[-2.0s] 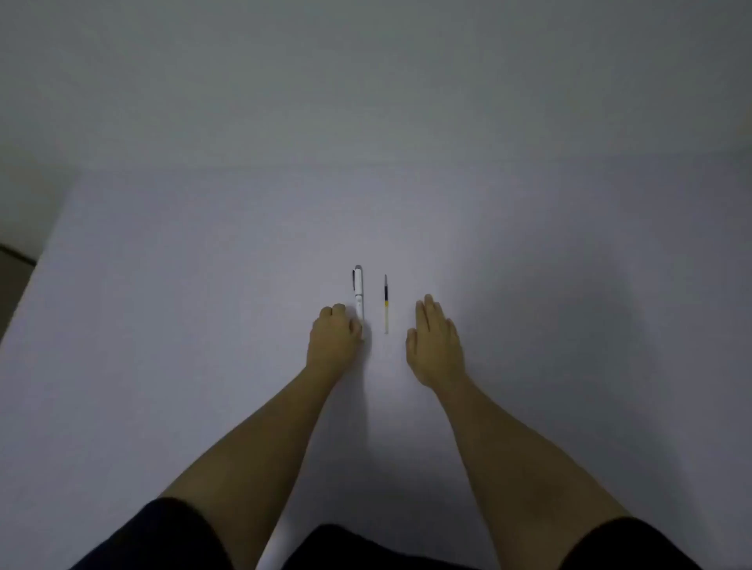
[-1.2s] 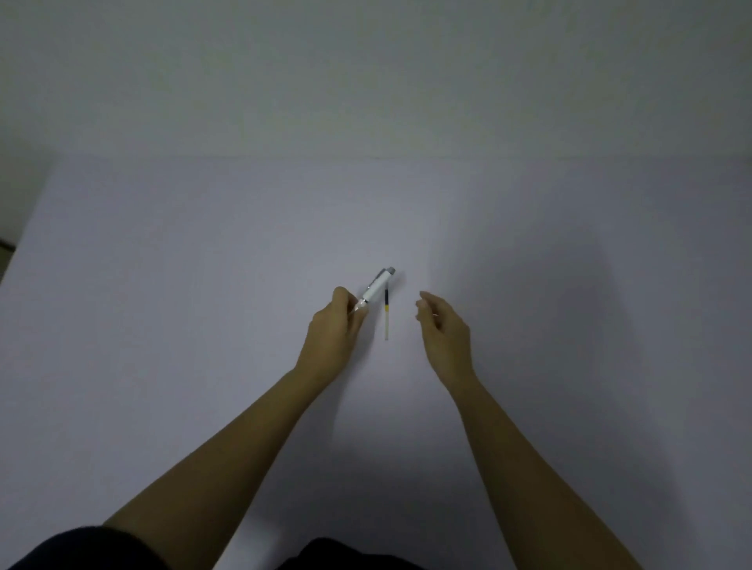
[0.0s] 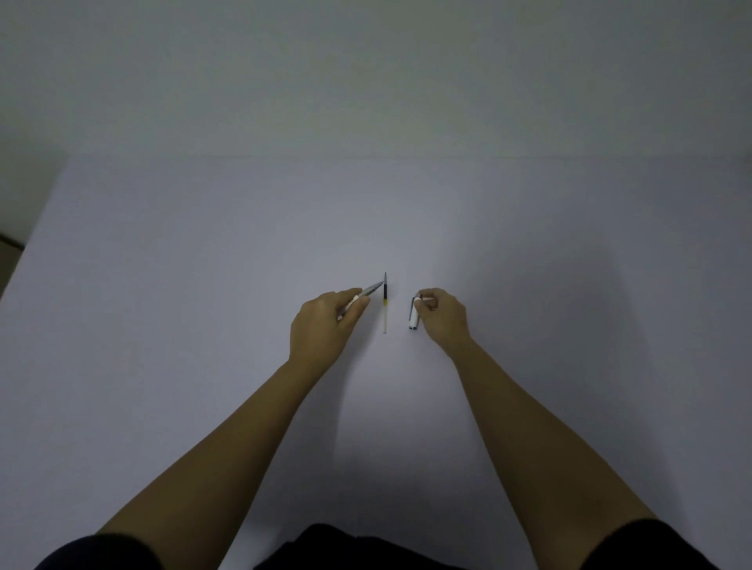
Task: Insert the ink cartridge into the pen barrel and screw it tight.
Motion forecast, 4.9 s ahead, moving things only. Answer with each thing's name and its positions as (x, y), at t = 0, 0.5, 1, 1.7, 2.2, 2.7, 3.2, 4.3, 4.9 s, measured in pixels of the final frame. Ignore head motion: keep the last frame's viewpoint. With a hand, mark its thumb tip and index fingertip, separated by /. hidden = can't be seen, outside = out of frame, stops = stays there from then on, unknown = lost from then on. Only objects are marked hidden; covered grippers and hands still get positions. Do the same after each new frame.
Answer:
white pen barrel: (351, 303) (352, 304) (344, 297) (368, 326) (370, 332) (363, 333) (372, 331) (376, 331) (378, 327)
silver pen tip section: (372, 288) (372, 289) (373, 282) (404, 322) (402, 331) (399, 327) (403, 331) (415, 331) (418, 327)
left hand: (362, 293)/(361, 285) (364, 293)/(361, 284) (348, 295)/(346, 302) (370, 328)/(353, 339) (366, 329)/(359, 338) (359, 325)/(358, 348) (371, 330)/(363, 336) (374, 332)/(362, 340) (376, 327)/(369, 335)
right hand: (420, 300)/(421, 296) (423, 296)/(425, 291) (405, 261)/(394, 256) (395, 326)/(392, 319) (393, 341)/(392, 312) (388, 336)/(382, 302) (399, 319)/(400, 329) (400, 334)/(404, 311) (403, 337)/(406, 320)

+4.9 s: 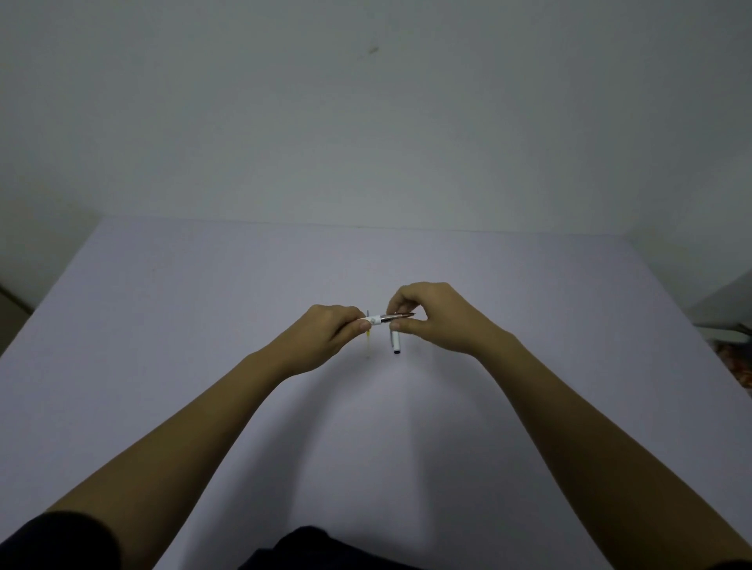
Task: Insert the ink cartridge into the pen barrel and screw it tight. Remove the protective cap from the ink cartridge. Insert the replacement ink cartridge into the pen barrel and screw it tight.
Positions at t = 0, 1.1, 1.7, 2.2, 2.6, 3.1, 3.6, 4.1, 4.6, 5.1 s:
white pen barrel: (369, 321) (352, 310) (351, 308) (349, 296) (353, 294) (335, 304) (331, 287) (331, 290) (320, 289) (331, 295)
silver pen tip section: (397, 316) (418, 258) (406, 335) (404, 331) (401, 337) stops
white ink cartridge: hidden (369, 295) (366, 292) (364, 279) (366, 277) (383, 277) (377, 330) (380, 343) (381, 339) (382, 335)
black and yellow ink cartridge: (368, 334) (368, 334) (368, 334) (368, 334) (368, 334) (368, 334) (368, 334) (368, 334) (361, 331) (373, 263)
left hand: (368, 319)/(361, 331) (346, 312)/(353, 330) (347, 309)/(359, 314) (344, 297)/(357, 301) (347, 294)/(359, 299) (329, 304)/(339, 311) (327, 287)/(335, 294) (327, 291)/(334, 298) (316, 290)/(323, 297) (325, 295)/(331, 307)
right hand: (387, 324)/(389, 315) (420, 261)/(424, 249) (406, 341)/(408, 335) (402, 323)/(407, 320) (373, 281)/(365, 277) (392, 261)/(390, 266) (375, 314)/(381, 316) (374, 315)/(380, 318) (362, 322)/(366, 320) (378, 259)/(381, 255)

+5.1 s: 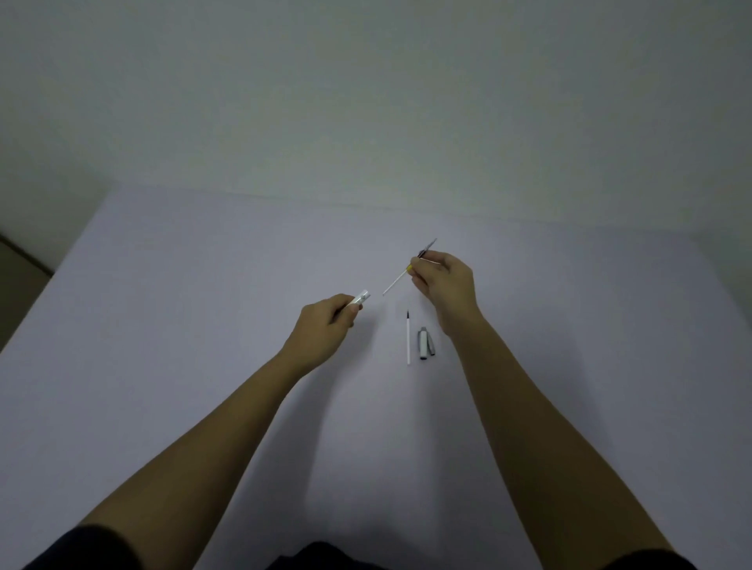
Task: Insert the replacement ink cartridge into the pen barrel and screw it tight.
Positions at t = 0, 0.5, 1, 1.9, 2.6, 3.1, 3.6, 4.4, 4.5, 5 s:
white pen barrel: (357, 301) (377, 311) (390, 297) (380, 286) (376, 306) (381, 312) (382, 311) (384, 309) (385, 312) (387, 317)
silver pen tip section: (430, 343) (430, 343) (430, 343) (433, 341) (451, 276) (457, 281) (451, 285) (433, 295) (426, 300) (422, 314)
black and yellow ink cartridge: (409, 268) (429, 283) (410, 287) (396, 273) (394, 297) (399, 307) (400, 308) (403, 307) (404, 309) hidden
left hand: (351, 300)/(357, 312) (374, 312)/(381, 319) (383, 301)/(391, 305) (376, 289)/(384, 293) (367, 308)/(379, 307) (371, 314)/(382, 315) (372, 312)/(384, 315) (377, 310)/(388, 311) (378, 312)/(388, 313) (378, 313)/(389, 326)
right hand: (414, 261)/(418, 257) (435, 273)/(439, 268) (432, 271)/(420, 276) (436, 344)/(439, 340) (449, 279)/(450, 272) (452, 283)/(453, 274) (446, 287)/(449, 277) (426, 296)/(428, 289) (418, 302)/(421, 294) (414, 317)/(418, 308)

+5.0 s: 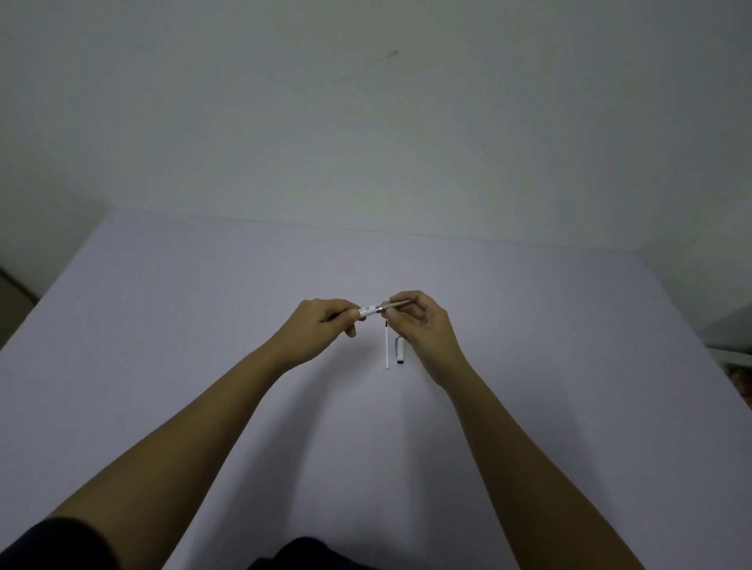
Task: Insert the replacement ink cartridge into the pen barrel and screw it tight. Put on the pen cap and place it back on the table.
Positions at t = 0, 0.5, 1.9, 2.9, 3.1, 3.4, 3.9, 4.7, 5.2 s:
white pen barrel: (363, 313) (361, 313) (348, 310) (350, 311) (349, 310) (349, 310) (347, 309) (351, 304) (344, 293)
silver pen tip section: (392, 306) (392, 309) (391, 306) (395, 306) (395, 304) (395, 304) (394, 302) (390, 298) (381, 278)
left hand: (355, 309)/(365, 321) (351, 310)/(362, 309) (339, 314)/(347, 304) (343, 315)/(351, 306) (342, 314)/(351, 306) (341, 314)/(350, 305) (340, 313)/(348, 303) (345, 306)/(353, 298) (339, 297)/(345, 286)
right hand: (387, 312)/(390, 303) (387, 314)/(388, 307) (388, 306)/(388, 304) (384, 304)/(385, 303) (385, 305)/(384, 300) (386, 306)/(387, 301) (386, 305)/(385, 299) (392, 291)/(391, 304) (409, 325)/(412, 326)

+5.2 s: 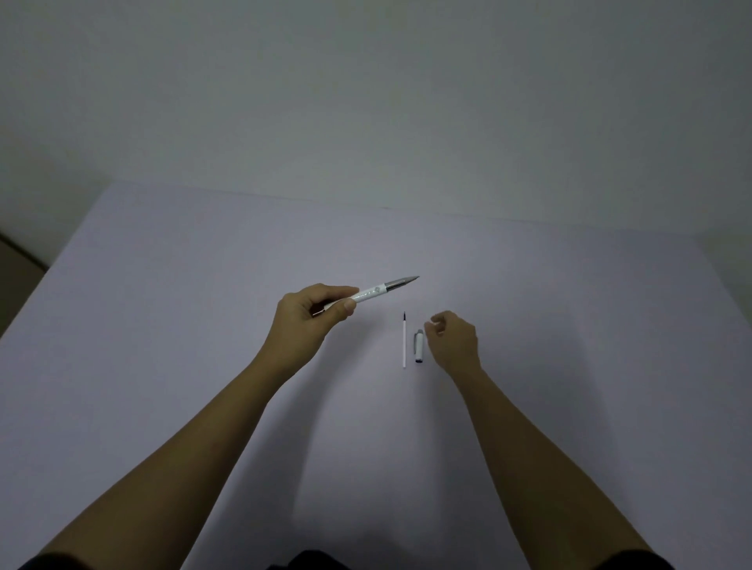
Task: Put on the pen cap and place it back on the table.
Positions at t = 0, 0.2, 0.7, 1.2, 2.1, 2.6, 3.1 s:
white pen barrel: (357, 297) (361, 296) (356, 308) (350, 315) (369, 323) (373, 338) (373, 336)
white pen cap with clip: (418, 347) (419, 345) (429, 309) (418, 292) (394, 297) (375, 308) (370, 307)
silver pen tip section: (401, 282) (404, 280) (395, 294) (387, 303) hidden hidden hidden
left hand: (351, 301)/(359, 289) (355, 299)/(362, 286) (352, 311)/(358, 301) (346, 318)/(350, 309) (367, 330)/(362, 335) (372, 343)/(369, 356) (380, 338)/(364, 348)
right hand: (430, 323)/(433, 323) (420, 335)/(430, 338) (430, 303)/(425, 306) (424, 292)/(430, 282) (403, 294)/(401, 290) (418, 345)/(427, 320) (419, 341)/(429, 316)

